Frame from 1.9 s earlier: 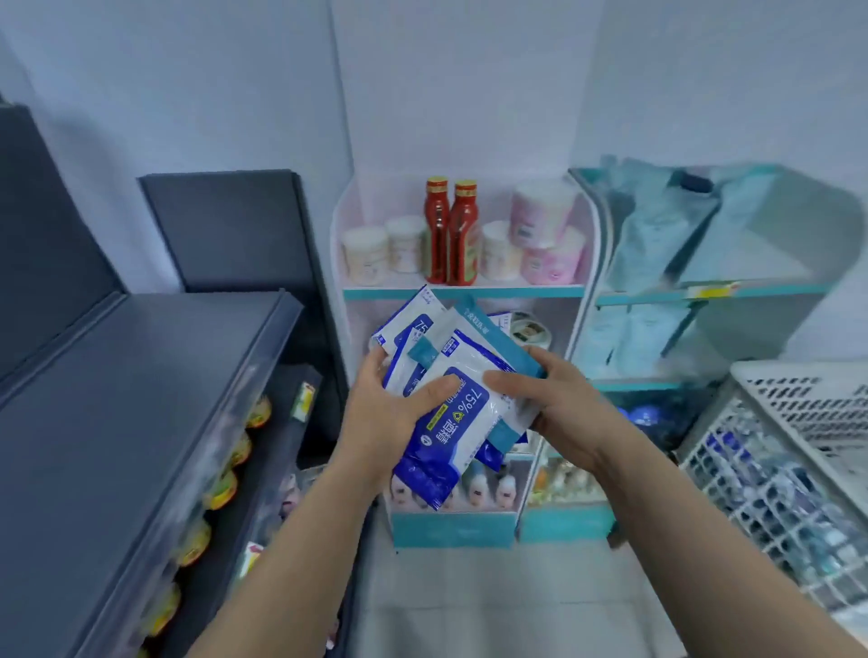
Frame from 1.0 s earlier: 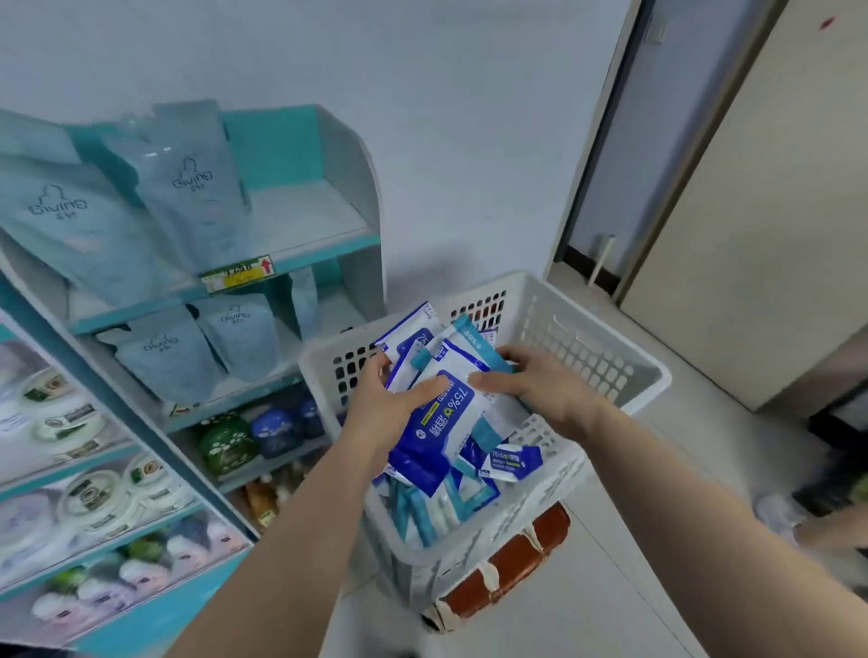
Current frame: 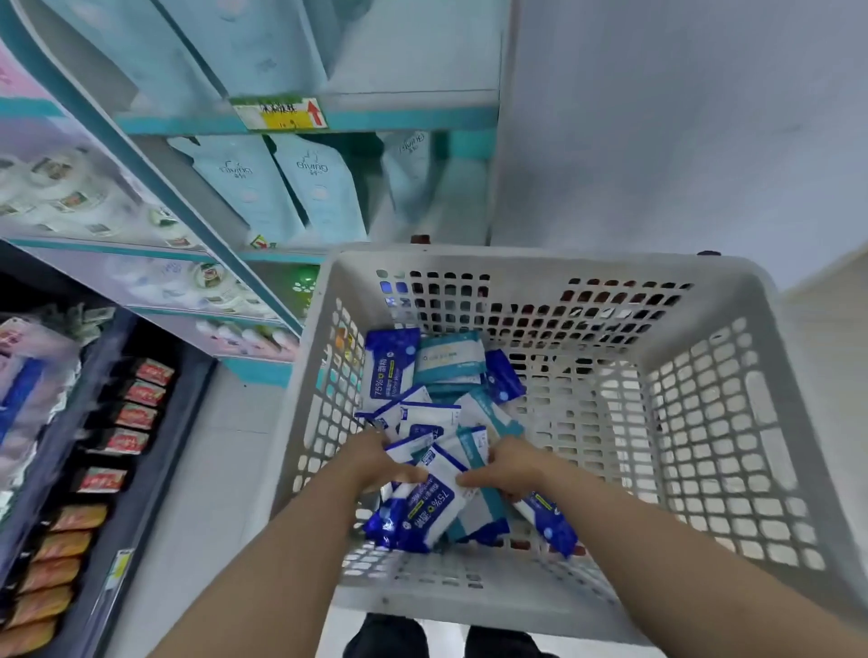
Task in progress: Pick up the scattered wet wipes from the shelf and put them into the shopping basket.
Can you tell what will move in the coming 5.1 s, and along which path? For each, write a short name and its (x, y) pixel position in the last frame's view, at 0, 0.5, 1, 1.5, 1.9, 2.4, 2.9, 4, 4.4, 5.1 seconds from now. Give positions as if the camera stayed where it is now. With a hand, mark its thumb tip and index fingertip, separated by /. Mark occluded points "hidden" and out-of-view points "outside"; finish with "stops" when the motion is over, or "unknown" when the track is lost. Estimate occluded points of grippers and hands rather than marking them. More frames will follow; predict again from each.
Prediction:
left hand: (431, 470)/(391, 440) (401, 424)/(381, 431) (68, 364)/(68, 346) outside outside outside outside outside outside outside
right hand: (456, 481)/(481, 478) (453, 438)/(470, 410) (70, 320)/(86, 270) outside outside outside outside outside outside outside

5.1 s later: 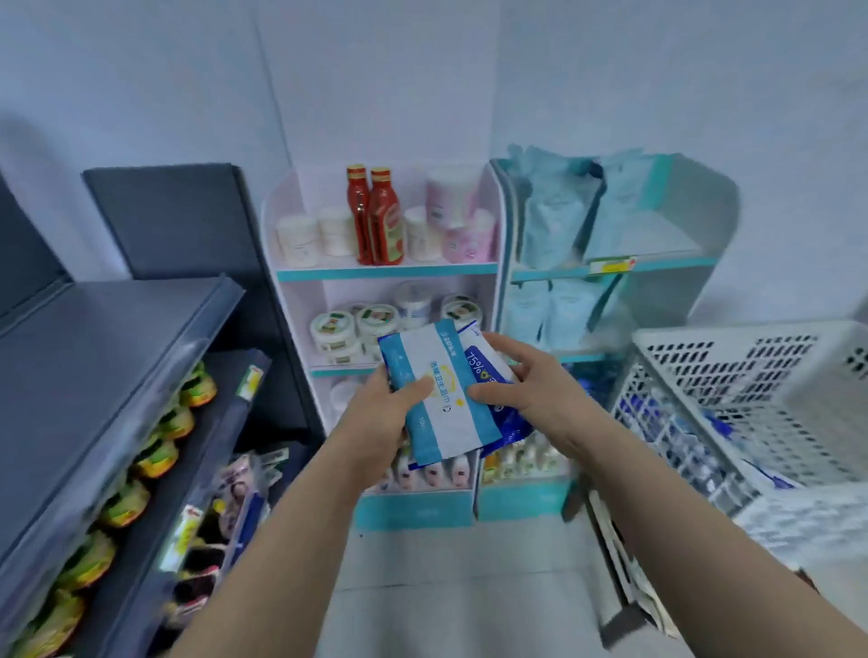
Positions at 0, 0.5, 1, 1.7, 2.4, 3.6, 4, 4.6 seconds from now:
small stack of teal and blue wipe packs: (453, 389) (812, 401) (750, 398) (683, 407) (777, 375) hidden hidden hidden
left hand: (429, 381)/(428, 360) (788, 389)/(766, 374) (733, 392)/(704, 394) (682, 415)/(640, 426) (697, 349)/(681, 362) outside outside outside
right hand: (467, 397)/(470, 339) (836, 397)/(828, 380) (780, 396)/(768, 384) (696, 411)/(679, 402) (705, 333)/(681, 324) outside outside outside

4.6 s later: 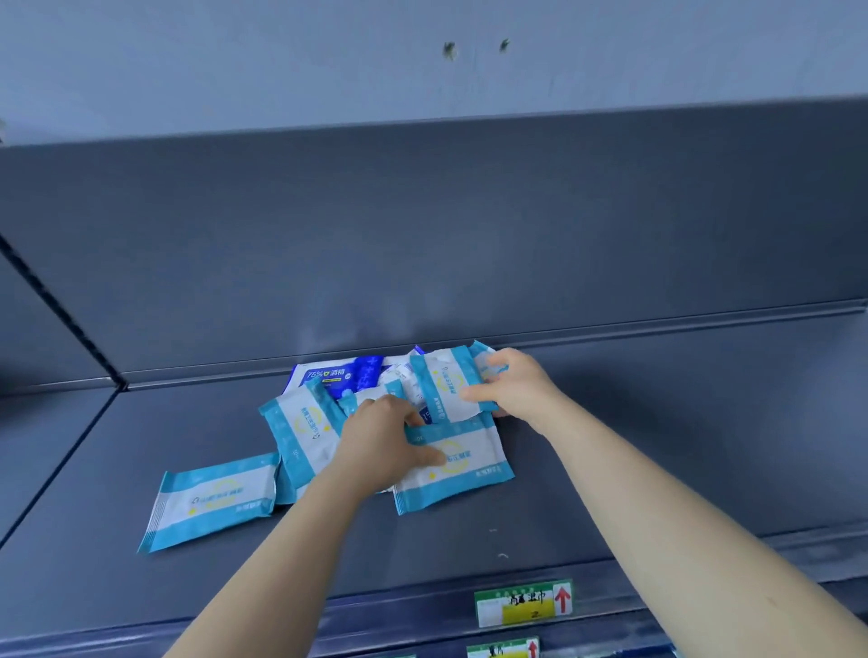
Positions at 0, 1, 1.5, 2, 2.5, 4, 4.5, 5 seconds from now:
bunch of mostly teal wipe packs: (437, 388) (532, 372) (526, 370) (633, 338) hidden hidden hidden hidden
left hand: (445, 454)/(419, 430) (471, 395)/(446, 384) (515, 353)/(495, 366) (601, 328)/(584, 320) outside unknown
right hand: (460, 394)/(482, 361) (582, 364)/(573, 357) (547, 376)/(535, 367) (668, 334)/(673, 319) unknown

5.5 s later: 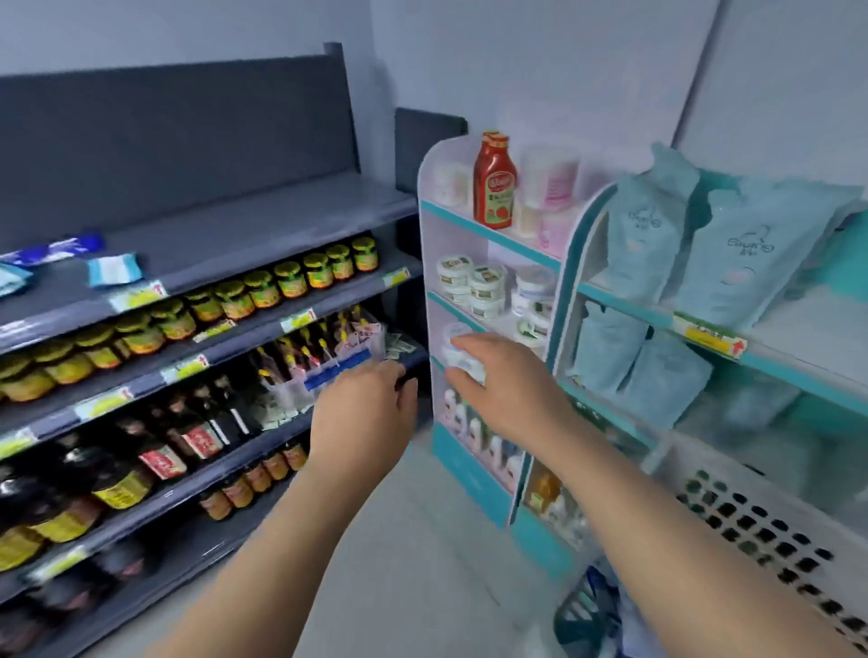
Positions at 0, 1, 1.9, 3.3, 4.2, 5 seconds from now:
handful of teal and blue wipe packs: (47, 265) (47, 265) (23, 265) outside (289, 362) outside
left hand: (410, 375)/(401, 391) outside outside outside (259, 336)/(257, 328) (688, 610)/(679, 588)
right hand: (448, 363)/(450, 333) (75, 261)/(87, 249) (50, 243)/(55, 235) outside/(15, 268) (291, 348)/(312, 337) outside

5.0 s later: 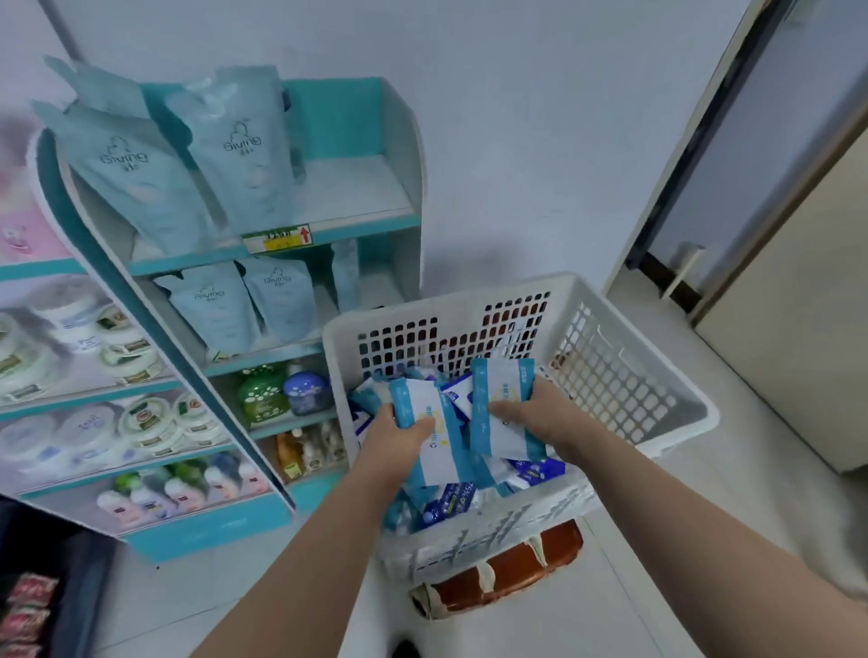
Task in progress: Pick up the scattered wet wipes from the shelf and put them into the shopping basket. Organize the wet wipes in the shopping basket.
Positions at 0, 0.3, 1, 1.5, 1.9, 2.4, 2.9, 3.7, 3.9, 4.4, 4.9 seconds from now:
handful of teal and blue wipe packs: (464, 423) (458, 457) (456, 493) (467, 492) (467, 492) hidden hidden hidden hidden hidden hidden
teal and white wipe pack: hidden (484, 393) (484, 393) (484, 393) (488, 390) (534, 372) (543, 351) (543, 351) (543, 351) hidden hidden
teal and white wipe pack: hidden (438, 390) (438, 390) (438, 390) (436, 387) (495, 365) (511, 387) (521, 403) stops
teal and white wipe pack: hidden hidden hidden (539, 450) (539, 450) (539, 450) (539, 450) (541, 423) (537, 393) (519, 371) hidden
teal and white wipe pack: hidden (399, 407) (399, 407) (399, 407) (399, 407) (399, 407) (399, 407) (490, 376) (498, 371) (515, 345) (540, 333)
left hand: (432, 416)/(419, 411) (433, 459)/(419, 447) (421, 459)/(408, 465) (465, 386)/(449, 369) (440, 392)/(441, 395) (483, 354)/(481, 354) (502, 398)/(502, 385) (457, 402)/(442, 375) (479, 408)/(456, 377) (481, 376)/(470, 371) (517, 424)/(497, 414)
right hand: (489, 413)/(492, 399) (478, 441)/(486, 428) (497, 483)/(504, 475) (515, 431)/(508, 433) (491, 396)/(485, 393) (541, 388)/(542, 378) (542, 390)/(536, 384) (542, 411)/(544, 400) (549, 385)/(551, 382) (546, 389)/(540, 389) (540, 430)/(536, 435)

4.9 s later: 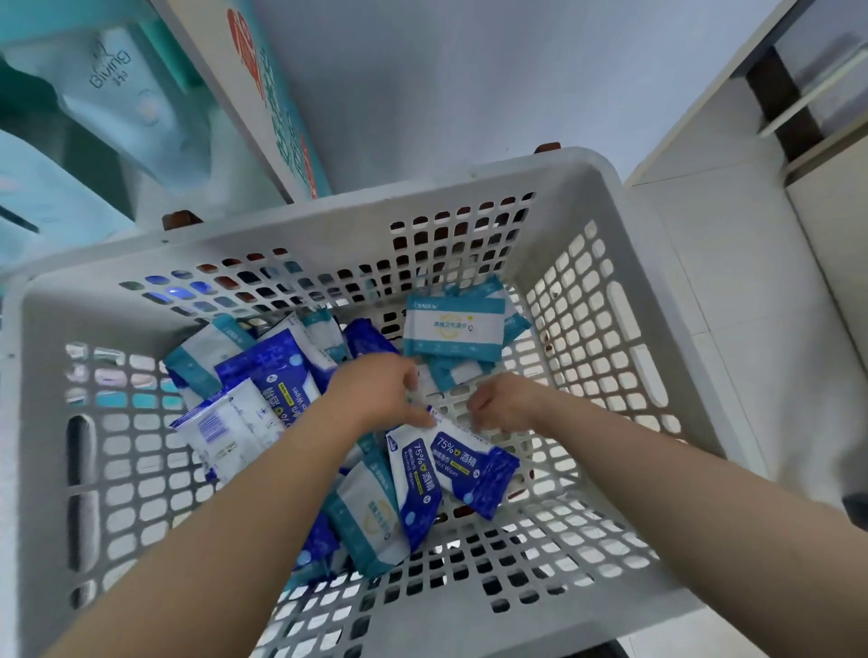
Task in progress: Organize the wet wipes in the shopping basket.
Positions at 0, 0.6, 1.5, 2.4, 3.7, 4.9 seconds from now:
dark blue alcohol wipe pack: (416, 482) (427, 465) (473, 543) stops
dark blue alcohol wipe pack: (471, 465) (492, 458) (547, 465) (547, 465) (547, 465) hidden
dark blue alcohol wipe pack: (275, 380) (275, 380) (275, 380) (287, 410) (470, 458) (484, 475)
white-backed blue wipe pack: (231, 429) (231, 429) (231, 429) (231, 429) (231, 429) (247, 468)
left hand: (434, 420)/(412, 392) (417, 440)/(414, 406) (408, 465)/(417, 439) (294, 397)/(266, 361) (459, 433)/(454, 419) (268, 446)/(222, 381)
right hand: (476, 421)/(474, 416) (477, 436)/(479, 419) (478, 425)/(462, 417) (419, 375)/(416, 363) (533, 396)/(510, 382) (364, 425)/(353, 397)

